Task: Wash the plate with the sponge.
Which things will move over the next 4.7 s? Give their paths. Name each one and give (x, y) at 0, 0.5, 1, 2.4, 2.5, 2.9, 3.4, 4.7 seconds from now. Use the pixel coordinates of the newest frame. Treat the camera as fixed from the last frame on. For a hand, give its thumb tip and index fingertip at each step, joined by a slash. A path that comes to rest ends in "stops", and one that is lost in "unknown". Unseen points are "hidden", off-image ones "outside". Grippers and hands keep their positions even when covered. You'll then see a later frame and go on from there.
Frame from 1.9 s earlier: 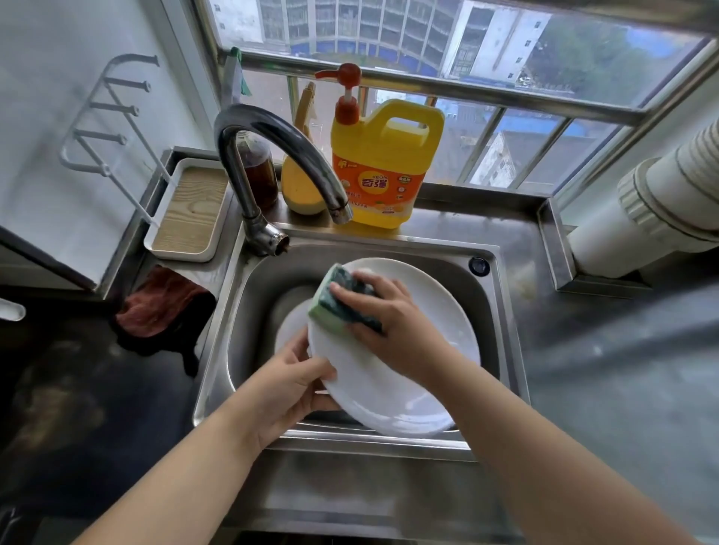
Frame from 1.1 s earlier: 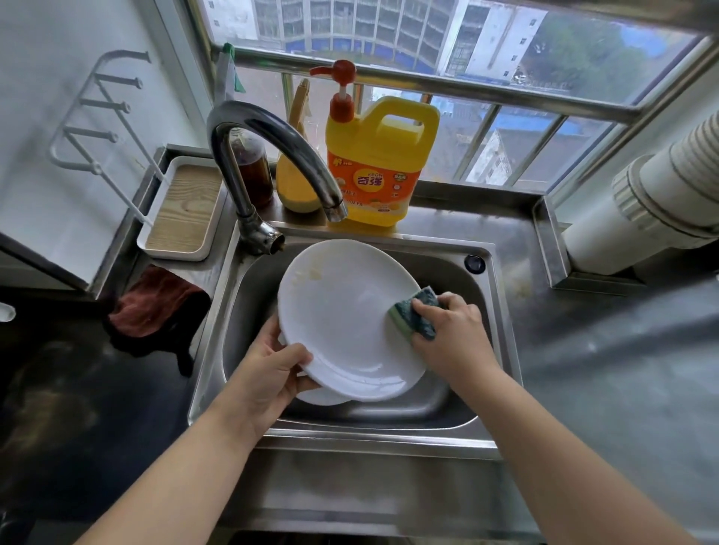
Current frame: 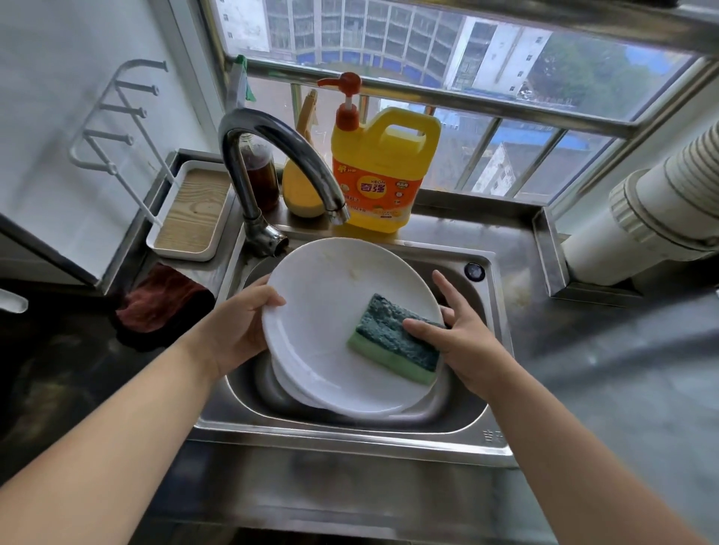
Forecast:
white round plate: (353, 326) (361, 301) (363, 308) (356, 335) (347, 332) (341, 324) (348, 335) (312, 331)
green sponge: (397, 338) (383, 330) (360, 350) (399, 355) (401, 373) (411, 412) (384, 379) (298, 276)
left hand: (291, 306)/(312, 279) (352, 359)/(338, 321) (328, 347)/(323, 300) (313, 359)/(309, 304) (305, 349)/(300, 302) (286, 343)/(295, 328) (321, 366)/(312, 319) (286, 300)/(303, 297)
right hand: (405, 330)/(429, 269) (391, 326)/(438, 290) (354, 373)/(355, 317) (400, 369)/(396, 330) (399, 390)/(393, 349) (411, 419)/(397, 320) (383, 385)/(380, 345) (288, 294)/(295, 254)

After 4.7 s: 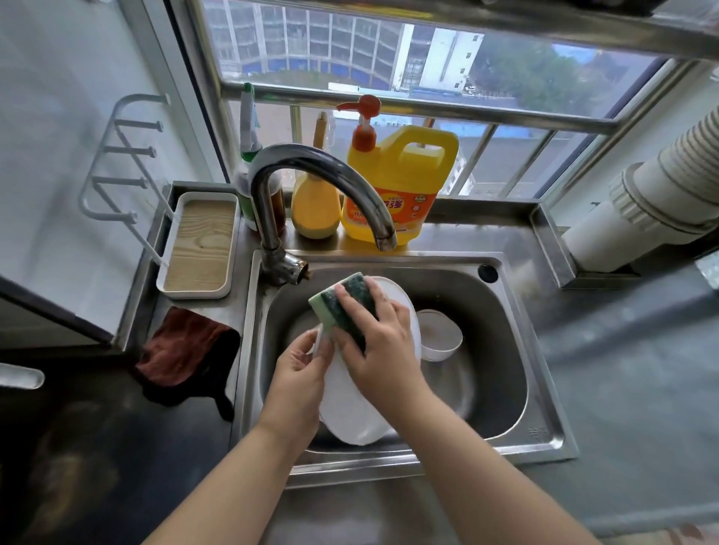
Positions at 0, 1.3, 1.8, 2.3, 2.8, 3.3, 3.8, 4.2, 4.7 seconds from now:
white round plate: (365, 360) (393, 345) (433, 332) (430, 338) (412, 336) (395, 324) (422, 331) (424, 323) (420, 321)
green sponge: (343, 306) (445, 317) (457, 273) (414, 285) (425, 268) (441, 309) (469, 283) (446, 260) (451, 284)
left hand: (335, 332)/(349, 326) (340, 352)/(347, 343) (381, 313)/(385, 319) (379, 304)/(396, 320) (350, 312)/(370, 331) (329, 309)/(353, 314) (361, 338)/(367, 326) (387, 280)/(400, 298) (361, 291)/(380, 313)
right hand: (335, 326)/(336, 283) (434, 314)/(438, 287) (450, 296)/(443, 241) (407, 303)/(403, 254) (425, 271)/(429, 244) (436, 314)/(446, 289) (458, 299)/(460, 249) (431, 275)/(440, 227) (450, 278)/(456, 265)

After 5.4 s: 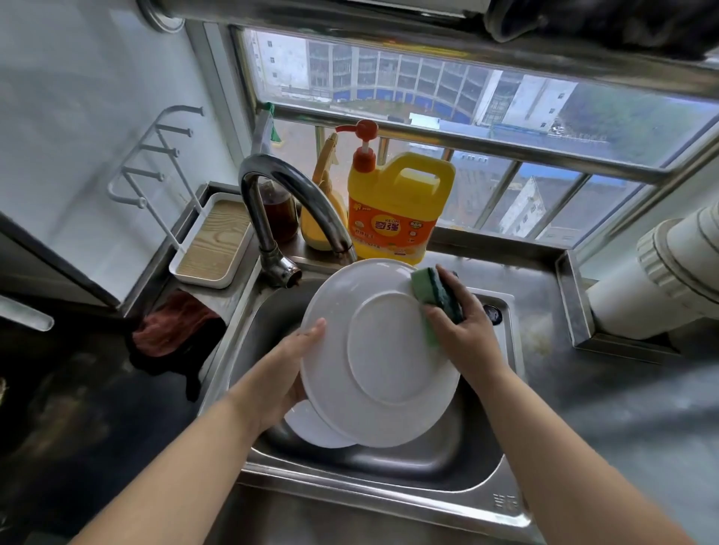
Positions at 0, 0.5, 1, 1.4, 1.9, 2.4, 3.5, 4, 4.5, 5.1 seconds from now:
white round plate: (380, 352) (371, 381) (372, 364) (367, 365) (351, 351) (346, 351) (352, 356) (333, 349) (334, 349) (355, 346)
green sponge: (435, 298) (371, 301) (422, 316) (419, 353) (355, 354) (406, 347) (409, 337) (339, 374) (405, 398) (435, 406)
left hand: (326, 320)/(348, 321) (347, 318)/(368, 329) (327, 313)/(350, 321) (326, 316)/(346, 324) (308, 305)/(330, 311) (293, 311)/(315, 313) (298, 314)/(320, 318) (289, 312)/(307, 318) (314, 316)/(325, 330) (341, 351)/(344, 352)
right hand: (428, 307)/(435, 266) (355, 313)/(368, 265) (419, 313)/(432, 292) (420, 346)/(442, 331) (351, 376)/(351, 326) (400, 360)/(409, 319) (402, 347)/(410, 309) (339, 399)/(329, 347) (396, 399)/(403, 367) (425, 406)/(433, 368)

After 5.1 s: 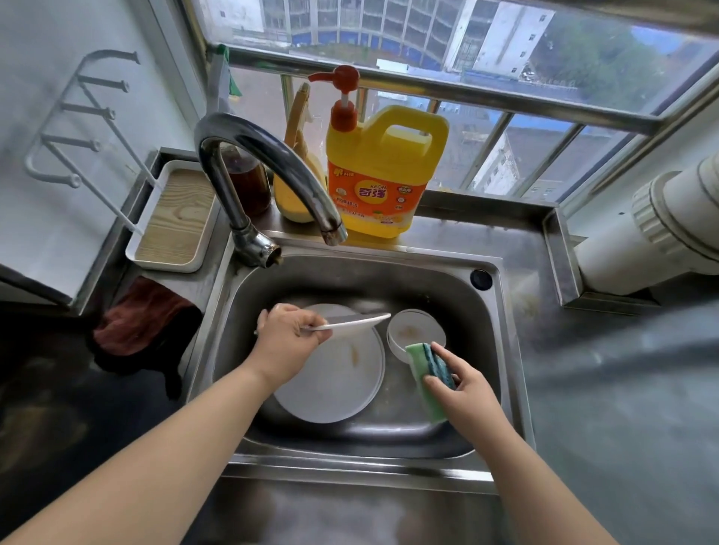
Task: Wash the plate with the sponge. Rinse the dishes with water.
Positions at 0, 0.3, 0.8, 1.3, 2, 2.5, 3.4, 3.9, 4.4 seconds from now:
white round plate: (346, 325) (350, 351) (334, 350) (332, 354) (326, 357) stops
green sponge: (430, 376) (395, 406) (372, 417) (372, 419) (419, 354) (418, 331) (445, 240) stops
left hand: (332, 331)/(335, 334) (340, 357)/(335, 357) (313, 373)/(299, 347) (298, 406)/(299, 381) (295, 383)/(289, 378) (305, 360)/(308, 358) (275, 362)/(282, 360) (277, 370)/(284, 365) (278, 264)/(279, 273)
right hand: (422, 379)/(428, 340) (390, 403)/(383, 330) (365, 421)/(348, 379) (366, 425)/(353, 390) (410, 352)/(421, 341) (410, 327)/(429, 310) (431, 269)/(438, 256) (378, 385)/(384, 388) (355, 360)/(351, 357)

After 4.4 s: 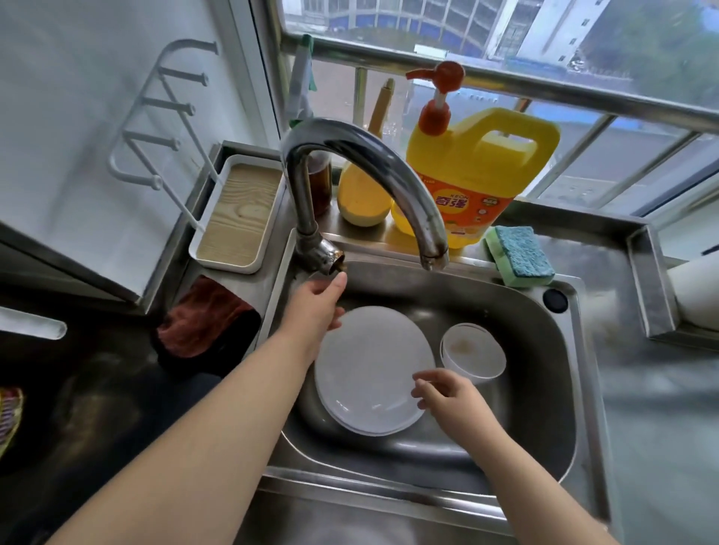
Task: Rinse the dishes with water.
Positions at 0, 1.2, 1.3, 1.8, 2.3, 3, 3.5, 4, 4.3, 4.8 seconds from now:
left hand: (342, 273)/(340, 281) (349, 323)/(370, 329) (349, 325)/(372, 332) (398, 317)/(422, 324) (446, 289)/(471, 303) (351, 302)/(368, 304) (407, 289)/(438, 309) (414, 342)/(416, 341) (412, 371)/(411, 349) (389, 382)/(386, 377)
right hand: (416, 380)/(410, 376) (419, 307)/(404, 305) (415, 300)/(408, 309) (411, 300)/(401, 296) (480, 376)/(466, 358) (400, 298)/(389, 309) (385, 330)/(399, 354) (426, 330)/(431, 340) (429, 352)/(426, 370) (482, 383)/(479, 384)

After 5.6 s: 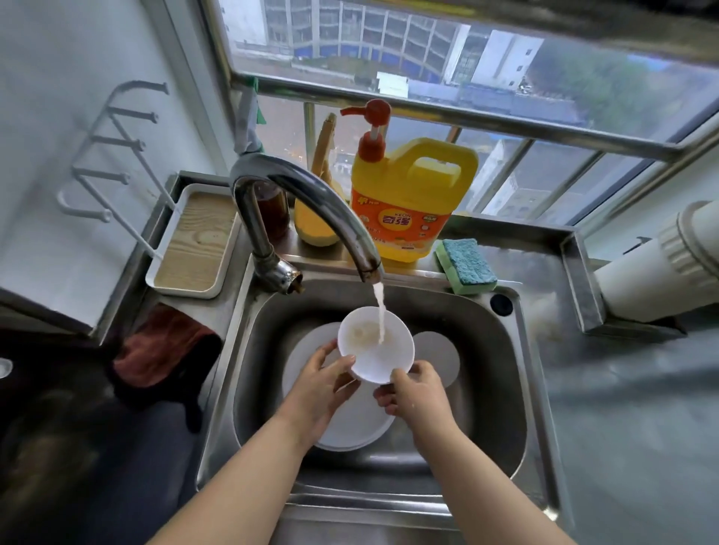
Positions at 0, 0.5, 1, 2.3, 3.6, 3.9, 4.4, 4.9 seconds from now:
small white bowl: (375, 344) (366, 357) (356, 338) (368, 326) (394, 353) (370, 354) stops
left hand: (354, 356)/(348, 338) (346, 365)/(358, 367) (306, 358)/(309, 350) (327, 318)/(353, 316) (358, 349)/(360, 345) (352, 360)/(356, 362) (337, 372)/(344, 341) (351, 361)/(346, 348)
right hand: (395, 371)/(396, 365) (379, 371)/(373, 371) (374, 346)/(366, 351) (383, 307)/(383, 307) (415, 332)/(404, 331) (358, 396)/(343, 387) (374, 405)/(380, 390) (381, 395)/(383, 381)

